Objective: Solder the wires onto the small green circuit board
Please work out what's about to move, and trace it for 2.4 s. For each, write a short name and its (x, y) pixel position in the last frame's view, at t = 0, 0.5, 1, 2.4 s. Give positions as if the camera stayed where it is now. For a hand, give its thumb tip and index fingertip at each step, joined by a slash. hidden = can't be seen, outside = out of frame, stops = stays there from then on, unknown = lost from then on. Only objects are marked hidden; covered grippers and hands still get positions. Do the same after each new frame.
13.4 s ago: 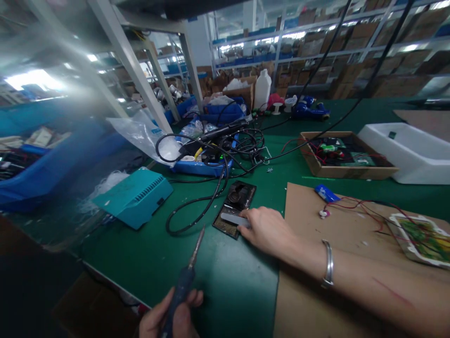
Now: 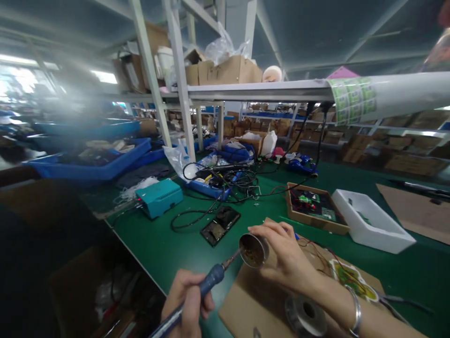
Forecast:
blue-handled soldering iron: (213, 277) (200, 280) (180, 294) (214, 274)
round metal flux tin: (254, 250) (241, 253) (247, 252) (252, 262)
left hand: (195, 281)/(203, 282) (191, 275)/(199, 280) (184, 269)/(193, 278) (201, 272)/(207, 276)
right hand: (268, 263)/(253, 234) (250, 266)/(237, 238) (252, 265)/(241, 238) (255, 285)/(247, 245)

